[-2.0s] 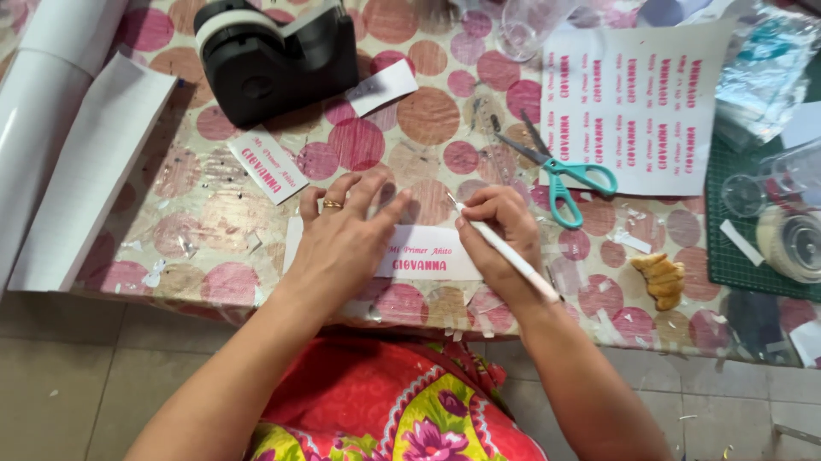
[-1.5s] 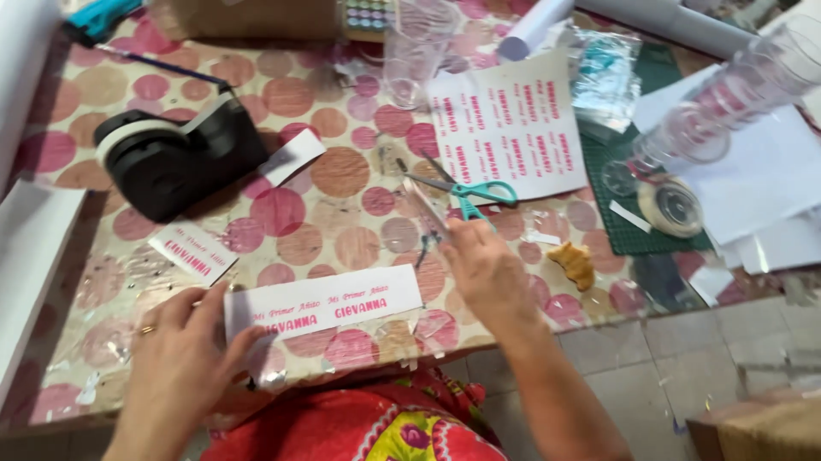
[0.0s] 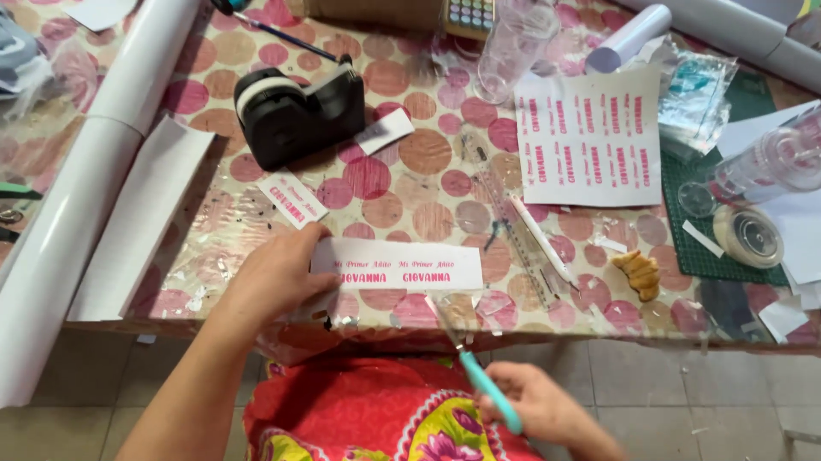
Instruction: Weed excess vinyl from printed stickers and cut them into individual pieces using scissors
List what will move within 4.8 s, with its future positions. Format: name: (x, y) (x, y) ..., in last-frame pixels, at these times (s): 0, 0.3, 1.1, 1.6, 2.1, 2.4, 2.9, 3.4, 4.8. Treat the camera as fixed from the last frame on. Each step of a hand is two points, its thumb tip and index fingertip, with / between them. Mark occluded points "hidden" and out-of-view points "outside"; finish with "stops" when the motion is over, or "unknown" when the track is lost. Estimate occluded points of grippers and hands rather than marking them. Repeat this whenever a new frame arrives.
teal-handled scissors: (470, 361) (446, 355) (445, 331) (447, 328) (501, 318) (514, 318) (453, 372) (459, 371) (470, 356)
pink-lettered name sticker: (353, 265) (378, 273) (391, 291) (399, 301) (416, 348) (422, 318) (415, 298) (424, 300) (440, 340)
pink-lettered name sticker: (436, 266) (462, 266) (474, 273) (482, 285) (485, 278) stops
left hand: (333, 282)/(322, 247) (361, 294)/(368, 241) (376, 315)/(379, 288) (386, 324)/(389, 296) (384, 341)/(414, 341) (413, 342)/(422, 331) (411, 329)/(417, 302) (420, 331)/(427, 303) (439, 368)/(452, 340)
right hand: (479, 406)/(480, 401) (453, 390)/(450, 402) (450, 367)/(445, 381) (446, 359)/(447, 376) (451, 354)/(469, 313) (457, 341)/(474, 324) (444, 416)/(452, 424) (453, 412)/(463, 420) (450, 399)/(446, 395)

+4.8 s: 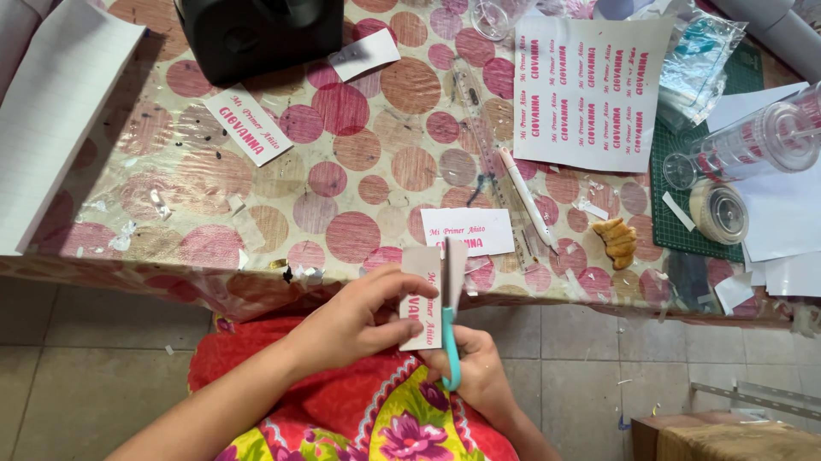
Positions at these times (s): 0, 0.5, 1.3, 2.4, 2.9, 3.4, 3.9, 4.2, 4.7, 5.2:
teal-handled scissors: (448, 314) (454, 341) (498, 310) (525, 310) (453, 253) (439, 212) (482, 12) (508, 43) (477, 224) (482, 221)
pink-lettered name sticker: (421, 297) (405, 292) (402, 295) (391, 163) stops
pink-lettered name sticker: (468, 232) (468, 232) (468, 232) (508, 187) (463, 77) (403, 8) outside (419, 25) (469, 90) (472, 99)
long white paper offcut: hidden (467, 279) (467, 279) (467, 279) (424, 281) (431, 194) (441, 68) outside stops
left hand: (419, 327)/(435, 298) (388, 301)/(412, 290) (392, 297)/(410, 256) (492, 187)/(482, 188) (440, 83)/(438, 63) (391, 19)/outside (365, 8)/outside (414, 74)/(425, 34) (467, 137)/(473, 91) (469, 144)/(476, 96)
right hand: (422, 356)/(418, 351) (443, 384)/(468, 382) (470, 354)/(472, 318) (476, 318)/(505, 287) (455, 256)/(460, 222) (447, 242)/(456, 204) (441, 46)/(474, 33) (488, 84)/(480, 100) (463, 255)/(455, 272) (471, 253)/(457, 267)

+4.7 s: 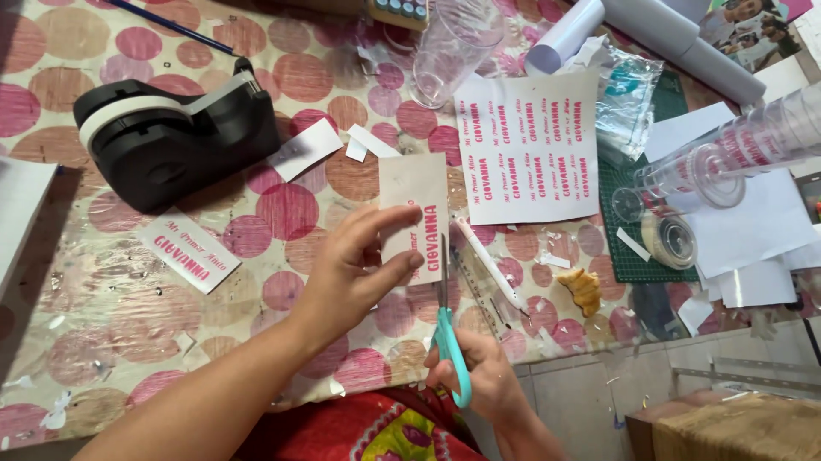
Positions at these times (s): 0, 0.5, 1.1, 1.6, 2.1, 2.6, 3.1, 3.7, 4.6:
teal-handled scissors: (444, 318) (449, 316) (453, 310) (455, 277) (380, 160) (444, 247) (435, 243) (445, 159) (467, 265)
pink-lettered name sticker: (413, 218) (419, 225) (432, 238) (428, 235) (335, 159) (394, 199) (385, 218) (379, 233) (422, 252)
left hand: (419, 259)/(418, 211) (422, 264)/(422, 216) (431, 276)/(433, 229) (429, 271)/(432, 220) (335, 192)/(335, 147) (373, 208)/(383, 188) (373, 220)/(386, 199) (376, 238)/(381, 196) (407, 268)/(418, 267)
right hand: (434, 360)/(430, 368) (442, 361)/(431, 363) (432, 347)/(434, 359) (420, 299)/(424, 312) (361, 196)/(372, 218) (442, 286)/(452, 295) (431, 282)/(445, 295) (396, 222)/(406, 194) (433, 296)/(446, 270)

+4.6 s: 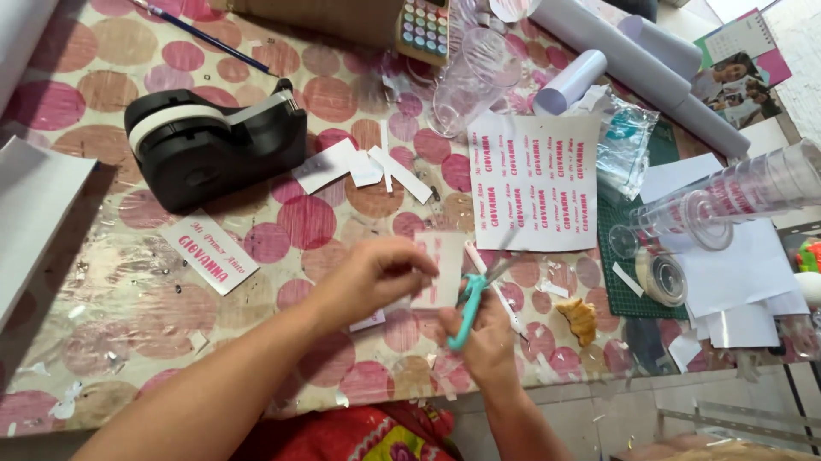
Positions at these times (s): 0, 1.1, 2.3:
teal-handled scissors: (477, 284) (443, 298) (466, 257)
pink-lettered name sticker: (437, 269) (430, 243) (408, 282)
left hand: (424, 282)/(435, 282) (423, 262)/(432, 241) (406, 280)/(419, 263)
right hand: (443, 311)/(456, 288) (428, 333)/(437, 346) (475, 299)/(483, 289)

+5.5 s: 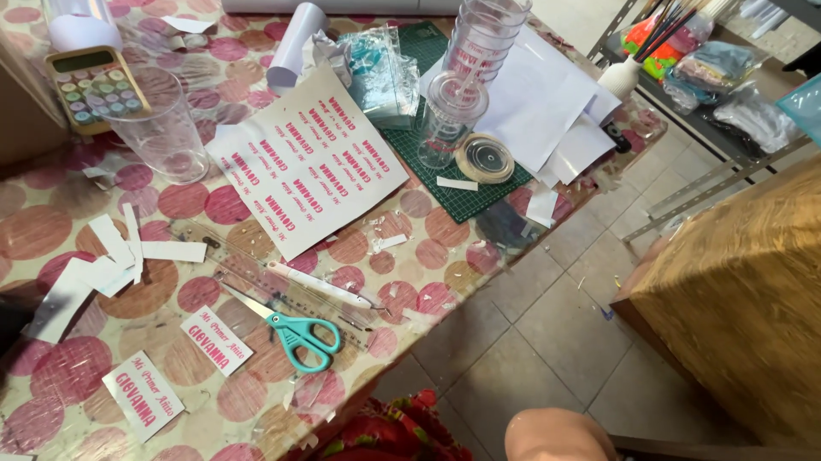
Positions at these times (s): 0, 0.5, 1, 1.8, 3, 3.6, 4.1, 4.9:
teal-handled scissors: (278, 321) (278, 321) (278, 321) (278, 321) (280, 330) (266, 313) (280, 308) (249, 363)
pink-lettered name sticker: (144, 396) (144, 396) (144, 396) (144, 396) (154, 403) (189, 421) stops
golden pastry: hidden (592, 428) (490, 226) (492, 235) stops

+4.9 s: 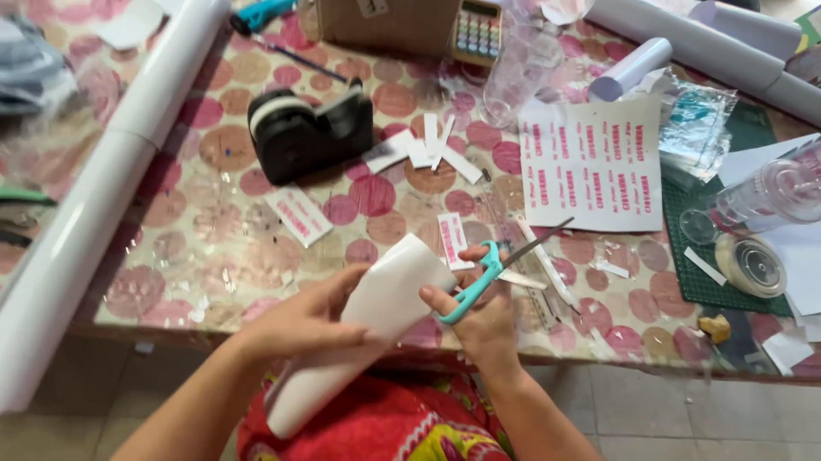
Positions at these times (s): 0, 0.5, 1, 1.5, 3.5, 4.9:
teal-handled scissors: (494, 265) (488, 345) (450, 384) (447, 377) (590, 276) (590, 276)
long curled white transfer sheet: (359, 333) (351, 345) (351, 358) (360, 365) (183, 211) (183, 211)
small white transfer sheet piece: hidden hidden hidden hidden (176, 104) (392, 346)
left hand: (369, 333)/(386, 269) (374, 317)/(383, 264) (382, 332)/(393, 278) (392, 344)/(402, 289) (195, 155)/(190, 117) (394, 347)/(407, 317)
right hand: (425, 293)/(464, 259) (476, 392)/(476, 382) (450, 433)/(469, 432) (451, 420)/(474, 424) (571, 317)/(575, 301) (427, 332)/(435, 314)

